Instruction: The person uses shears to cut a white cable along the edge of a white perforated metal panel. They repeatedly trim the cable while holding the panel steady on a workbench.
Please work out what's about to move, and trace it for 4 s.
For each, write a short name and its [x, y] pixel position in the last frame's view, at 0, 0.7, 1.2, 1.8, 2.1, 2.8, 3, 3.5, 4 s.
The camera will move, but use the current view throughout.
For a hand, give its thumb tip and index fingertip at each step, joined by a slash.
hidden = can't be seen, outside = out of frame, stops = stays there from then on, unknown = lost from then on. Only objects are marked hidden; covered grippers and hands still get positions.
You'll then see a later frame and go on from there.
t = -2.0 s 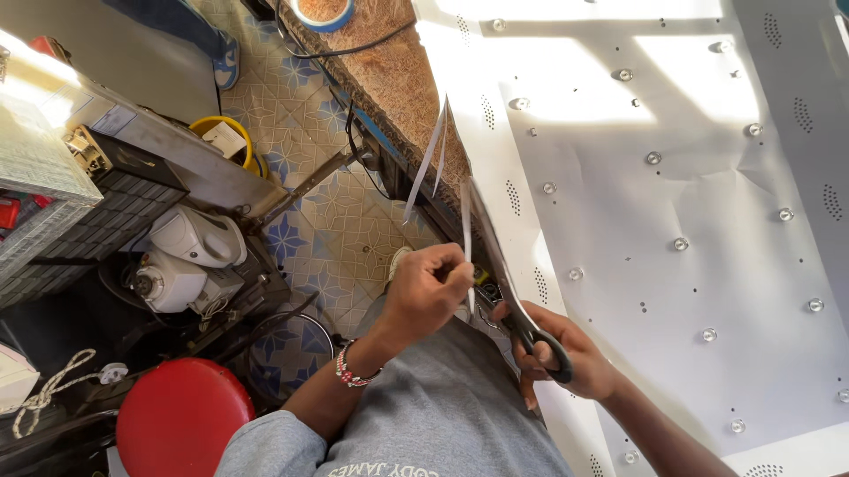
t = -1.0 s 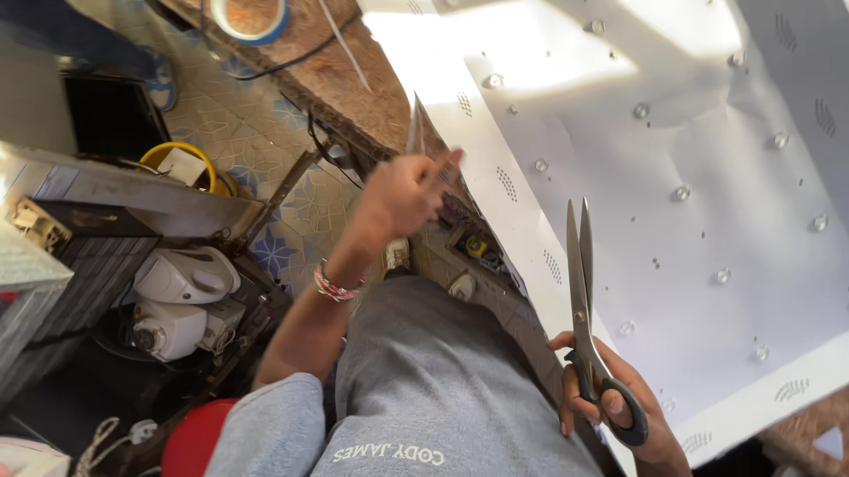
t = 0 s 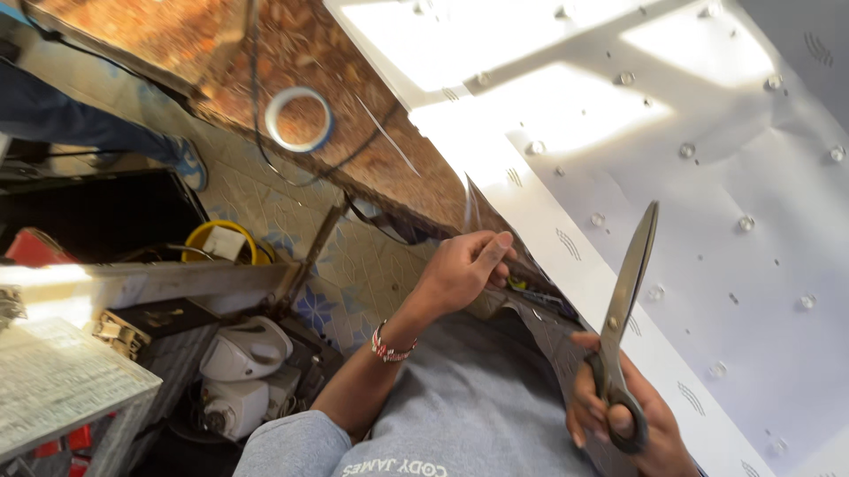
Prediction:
black-handled metal shears: [613, 325] [549, 245] [523, 228] [503, 207] [509, 221] [510, 208] stops
thin white strip: [468, 208] [473, 220] [464, 185] [466, 180] [466, 180] [466, 177] [468, 175] [481, 231] [480, 233]
left hand: [505, 234]/[506, 259] [470, 178]/[455, 186] [460, 182]/[452, 180] [460, 183]/[453, 182] [459, 179]/[457, 177] [462, 175]/[462, 172] [467, 169]/[462, 170] [462, 171]/[457, 177] [462, 172]/[456, 180]
right hand: [617, 413]/[573, 336] [609, 284]/[542, 290] [570, 252]/[519, 270] [547, 217]/[505, 244] [567, 229]/[511, 264] [568, 219]/[517, 252] stops

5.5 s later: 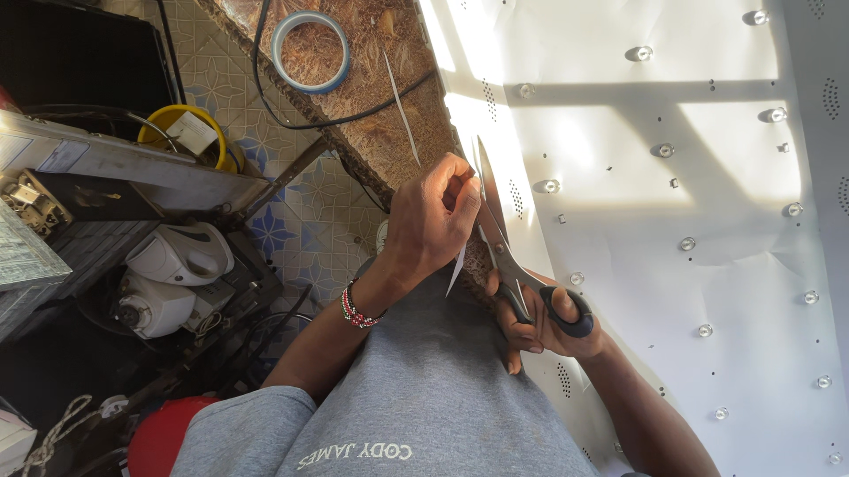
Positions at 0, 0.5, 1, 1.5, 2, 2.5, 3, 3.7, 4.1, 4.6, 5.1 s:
thin white strip: [462, 254] [459, 256] [465, 250] [463, 246] [470, 229] [475, 236] [471, 233] [440, 234] [440, 230] [459, 149] [459, 148]
left hand: [473, 185]/[471, 192] [474, 184]/[472, 193] [465, 185]/[464, 193] [463, 185]/[461, 193] [458, 176]/[451, 195] [456, 176]/[451, 195] [455, 174]/[450, 195] [451, 165]/[445, 173] [448, 157]/[444, 162] stops
right hand: [568, 292]/[484, 292] [579, 281]/[489, 293] [560, 289]/[487, 291] [555, 293]/[490, 291] [551, 292]/[490, 286] [539, 280]/[487, 279] [531, 285]/[489, 280] [545, 303]/[484, 291] [546, 319]/[484, 305] [549, 295]/[481, 288] [554, 279]/[482, 279]

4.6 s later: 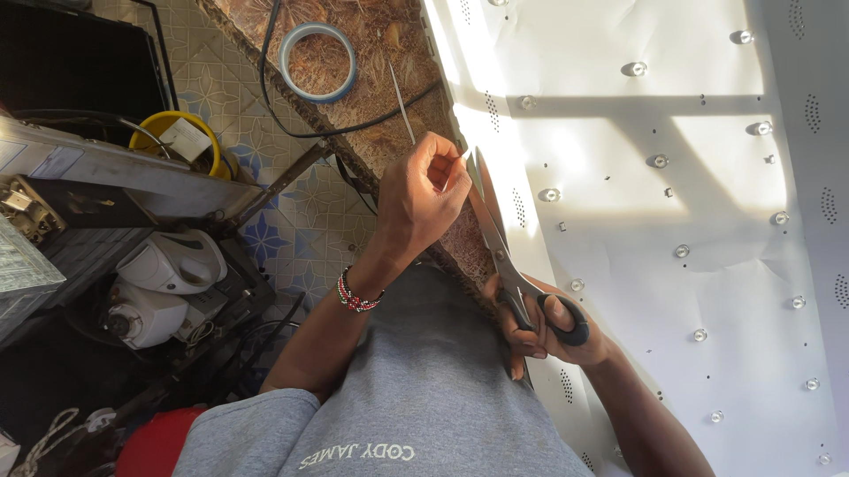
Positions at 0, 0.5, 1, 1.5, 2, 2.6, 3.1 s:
black-handled metal shears: [500, 258] [501, 247] [505, 246] [507, 238] stops
right hand: [554, 300]/[485, 294] [559, 284]/[485, 284] [579, 287]/[489, 290] [592, 264]/[490, 271] [585, 270]/[483, 259] [568, 280]/[484, 268] [565, 273]/[490, 270]

